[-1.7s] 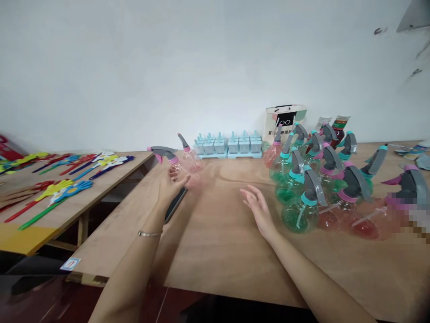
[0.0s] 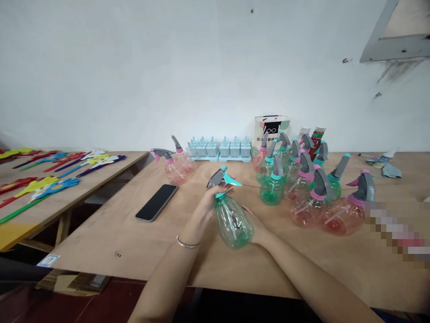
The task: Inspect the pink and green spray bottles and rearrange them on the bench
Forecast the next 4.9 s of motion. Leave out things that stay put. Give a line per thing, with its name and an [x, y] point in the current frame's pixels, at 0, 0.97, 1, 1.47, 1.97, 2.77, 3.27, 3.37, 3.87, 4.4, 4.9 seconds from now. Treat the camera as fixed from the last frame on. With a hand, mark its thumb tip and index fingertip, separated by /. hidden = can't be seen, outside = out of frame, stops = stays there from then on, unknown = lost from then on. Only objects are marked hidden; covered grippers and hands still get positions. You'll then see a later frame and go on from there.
green spray bottle: [232, 215] [226, 227] [226, 226] [230, 202] [230, 183] [201, 154] [203, 147] stops
green spray bottle: [272, 185] [272, 185] [272, 185] [272, 185] [272, 185] [272, 185] [272, 185] [272, 185] [269, 192] [233, 208] [229, 216]
left hand: [227, 188]/[231, 176] [226, 205]/[236, 195] [227, 204]/[237, 194] [234, 185]/[244, 180] [232, 168]/[237, 165] [204, 143]/[203, 141] [231, 162]/[222, 152] [260, 177]/[252, 158] [278, 186]/[269, 168] [235, 177]/[245, 178] [230, 187]/[236, 187]

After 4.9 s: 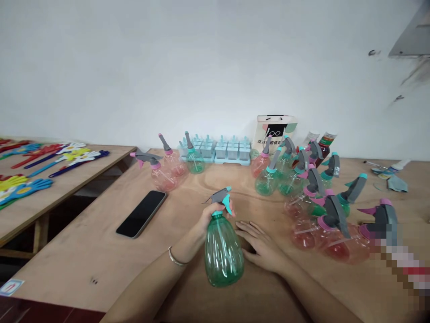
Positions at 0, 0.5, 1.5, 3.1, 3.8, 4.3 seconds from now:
green spray bottle: [223, 245] [221, 250] [197, 191] [187, 170] stops
green spray bottle: [267, 179] [267, 179] [267, 179] [269, 178] [232, 233] [241, 223]
left hand: [225, 209]/[232, 209] [227, 213]/[234, 211] [201, 173]/[201, 167] [285, 173]/[274, 155] [229, 199]/[236, 184] [239, 193]/[243, 189]

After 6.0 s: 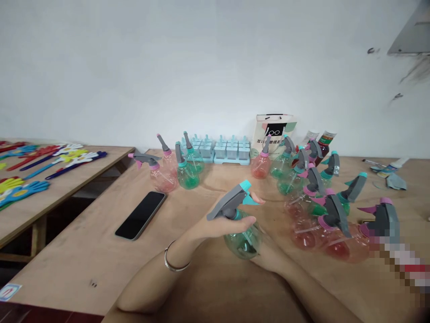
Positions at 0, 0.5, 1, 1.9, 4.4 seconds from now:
green spray bottle: hidden [238, 224] [232, 218] [168, 189] [170, 191]
pink spray bottle: [261, 162] [261, 162] [261, 162] [261, 162] [208, 235]

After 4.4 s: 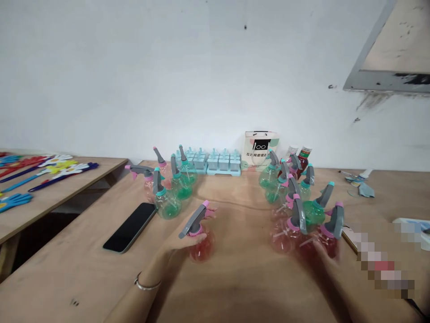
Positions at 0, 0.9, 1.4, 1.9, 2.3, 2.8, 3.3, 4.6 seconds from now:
pink spray bottle: [200, 238] [202, 249] [215, 246] [207, 243] [209, 246] [216, 258] [174, 243] [149, 228]
left hand: [207, 233]/[215, 210] [209, 215]/[223, 214] [224, 213]/[234, 211] [214, 211]/[226, 207] [216, 217]/[228, 211] [224, 229]/[231, 224] [182, 216]/[185, 206] [225, 230]/[211, 201]

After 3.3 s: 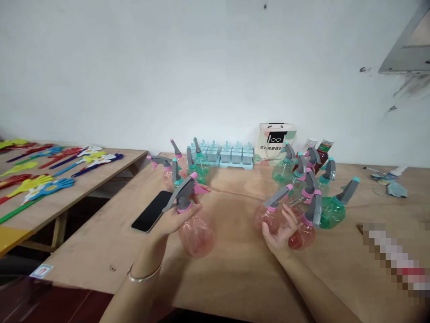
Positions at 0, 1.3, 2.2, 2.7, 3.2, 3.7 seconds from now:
pink spray bottle: [193, 226] [171, 212] stops
pink spray bottle: [304, 229] [304, 229] [271, 211] stops
pink spray bottle: [268, 215] [268, 215] [234, 203] [239, 205] [242, 208] [242, 214]
left hand: [200, 203]/[201, 194] [239, 220]/[226, 191] [238, 194]/[241, 189] [243, 185]/[251, 176] [246, 185]/[247, 181] [247, 185]/[253, 184]
right hand: [264, 221]/[282, 212] [341, 230]/[349, 214] [266, 219]/[271, 203] stops

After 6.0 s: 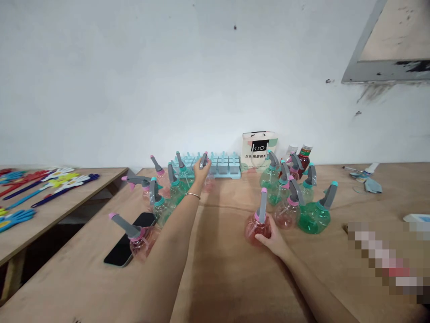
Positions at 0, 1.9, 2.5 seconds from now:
pink spray bottle: [258, 225] [219, 233] [217, 237]
pink spray bottle: [288, 209] [286, 209] [272, 212]
left hand: [210, 160]/[208, 160] [228, 217]/[225, 210] [228, 228]/[225, 206]
right hand: [254, 233]/[257, 214] [274, 213]/[292, 200] [264, 218]/[277, 204]

